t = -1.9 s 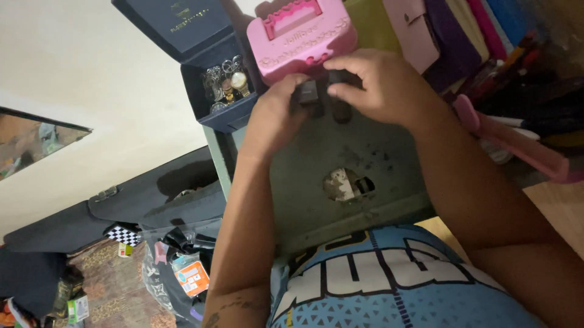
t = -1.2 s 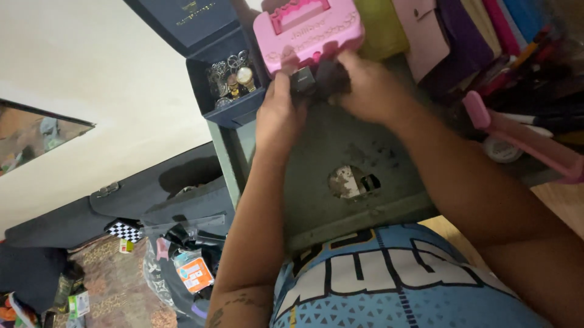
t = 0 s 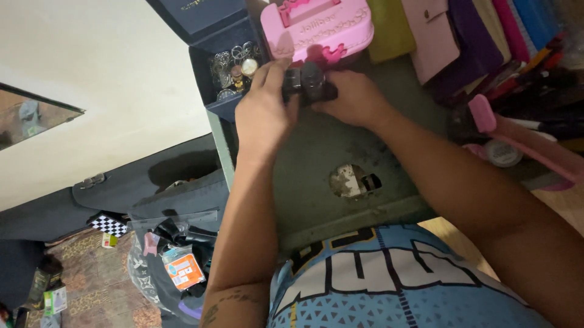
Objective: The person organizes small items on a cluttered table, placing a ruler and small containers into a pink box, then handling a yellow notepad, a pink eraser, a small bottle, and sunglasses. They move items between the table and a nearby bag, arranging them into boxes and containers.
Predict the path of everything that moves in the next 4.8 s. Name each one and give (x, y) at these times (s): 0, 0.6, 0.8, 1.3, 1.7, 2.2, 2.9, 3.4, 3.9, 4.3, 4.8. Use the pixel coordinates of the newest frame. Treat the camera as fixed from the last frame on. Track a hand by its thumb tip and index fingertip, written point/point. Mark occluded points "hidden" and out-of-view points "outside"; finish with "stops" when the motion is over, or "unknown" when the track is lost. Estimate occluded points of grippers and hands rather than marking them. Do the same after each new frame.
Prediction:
square dark perfume bottle: (292, 82) (395, 81) (410, 67) (416, 75) (426, 79) (433, 80) (432, 78) (434, 76) (436, 80) (436, 80) hidden
round dark bottle: (315, 83) (415, 92) (422, 88) (433, 97) (440, 102) (448, 104) (450, 99) (450, 99) (450, 99) (450, 99) hidden
left hand: (296, 97)/(286, 60) (379, 90)/(402, 62) (403, 86)/(424, 45) (405, 83)/(421, 55) (412, 90)/(428, 61) (429, 116)/(437, 57) (424, 104)/(425, 66) (420, 97)/(424, 58) (410, 105)/(410, 52) (405, 157)/(400, 127) (464, 263)/(474, 225)
right hand: (314, 110)/(322, 85) (400, 119)/(420, 94) (408, 111)/(430, 91) (419, 112)/(452, 83) (416, 117)/(430, 104) (416, 123)/(417, 113) (419, 136)/(435, 120) (413, 139)/(425, 119) (412, 151)/(415, 142) (417, 172)/(418, 165) (482, 295)/(483, 268)

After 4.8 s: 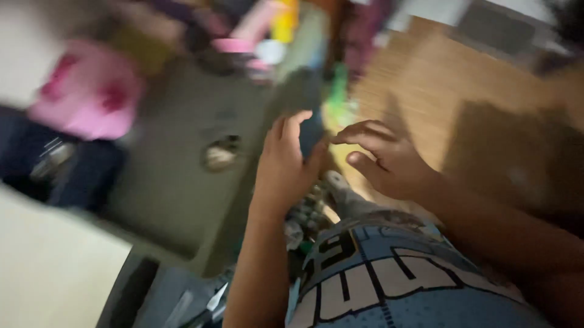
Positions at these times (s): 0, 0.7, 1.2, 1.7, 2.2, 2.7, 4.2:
left hand: (323, 143)/(307, 112) (349, 182)/(339, 148) (512, 292)/(508, 274) (500, 249)/(502, 224) (512, 205)/(500, 195) (454, 207)/(456, 197) (487, 304)/(488, 276)
right hand: (349, 156)/(340, 138) (363, 194)/(356, 164) (518, 301)/(524, 279) (516, 277)/(530, 256) (523, 291)/(531, 276) (486, 281)/(501, 270) (508, 311)/(509, 307)

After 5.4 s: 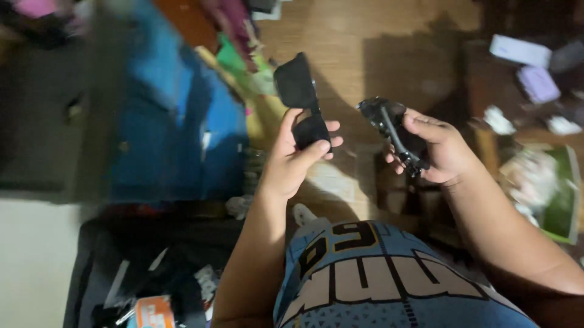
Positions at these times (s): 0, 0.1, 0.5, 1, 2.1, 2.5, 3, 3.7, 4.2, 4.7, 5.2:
square-framed black sunglasses: (304, 105) (277, 120) (117, 149) (67, 52) outside outside outside outside outside outside outside
wraparound black sunglasses: (394, 135) (381, 143) (232, 128) (133, 18) (96, 16) (85, 16) stops
left hand: (321, 140)/(307, 102) (321, 151)/(305, 106) (185, 139)/(211, 144) (118, 87)/(117, 87) (1, 61)/outside outside outside outside outside outside outside
right hand: (409, 117)/(386, 118) (402, 124)/(382, 126) (270, 139)/(259, 119) (149, 9)/(155, 29) (75, 28)/(45, 6) outside outside outside outside outside outside

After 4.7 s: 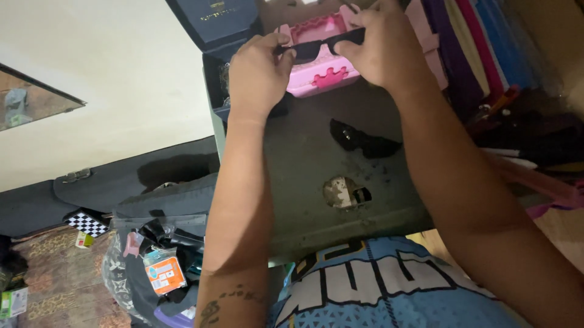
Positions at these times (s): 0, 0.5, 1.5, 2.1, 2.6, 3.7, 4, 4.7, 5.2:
wraparound black sunglasses: (365, 139) (365, 139) (365, 139) (365, 139) (376, 123) (328, 17) (333, 20) (307, 5) (332, 3)
left hand: (291, 54)/(285, 42) (298, 61)/(284, 36) (292, 50)/(284, 25) (295, 58)/(286, 49) (345, 127)/(353, 106) (281, 18)/(280, 9) (280, 21)/(278, 15) (289, 20)/outside (316, 21)/outside
right hand: (340, 47)/(358, 15) (338, 53)/(351, 12) (345, 23)/(350, 12) (356, 121)/(371, 106) (395, 142)/(398, 126) (357, 31)/outside (350, 46)/(369, 2) outside (361, 36)/(374, 10)

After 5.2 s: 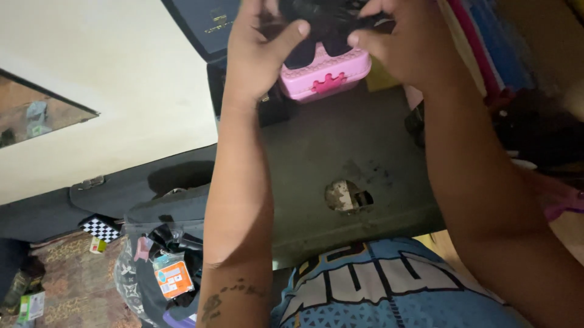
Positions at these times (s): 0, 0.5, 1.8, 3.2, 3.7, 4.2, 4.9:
square-framed black sunglasses: (318, 49) (315, 40) (403, 86) (301, 136) (264, 135) stops
wraparound black sunglasses: (324, 14) (385, 10) (491, 63) (341, 123) (324, 126) (321, 126) (327, 125)
left hand: (309, 31)/outside (299, 49)/(283, 37) (383, 84)/(383, 67) (290, 149)/(270, 126) (250, 146)/(240, 142) (251, 150)/(234, 138) (247, 150)/(237, 139)
right hand: (354, 43)/(366, 18) (384, 11)/(383, 5) (491, 92)/(502, 70) (348, 129)/(343, 112) (342, 125)/(330, 119) (337, 131)/(330, 107) (348, 124)/(335, 111)

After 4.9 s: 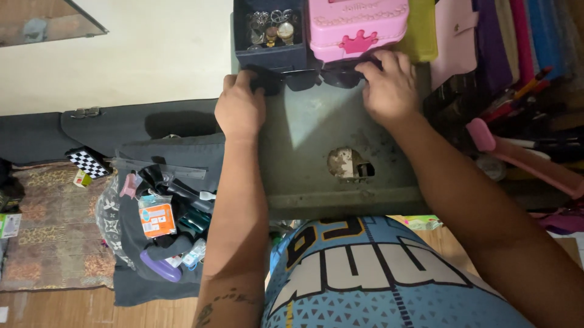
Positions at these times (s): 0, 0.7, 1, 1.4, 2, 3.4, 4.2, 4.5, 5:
square-framed black sunglasses: (284, 80) (285, 78) (286, 78) (303, 88) (316, 90) (417, 2) (422, 13) (424, 18) hidden
wraparound black sunglasses: (352, 73) (355, 75) (355, 75) (366, 84) (415, 7) hidden hidden (438, 20) hidden
left hand: (260, 91)/(252, 77) (268, 94)/(254, 75) (269, 95)/(255, 75) (278, 105)/(274, 90) (296, 98)/(293, 84) (343, 82)/(343, 50) (348, 83)/(350, 51) (351, 124)/(346, 110) (357, 235)/(366, 190)
right hand: (369, 86)/(359, 68) (360, 95)/(362, 65) (361, 94)/(365, 66) (373, 106)/(381, 91) (427, 31)/(430, 22) (417, 25)/(436, 7) (403, 40)/(409, 25) (358, 141)/(371, 139) (356, 265)/(386, 215)

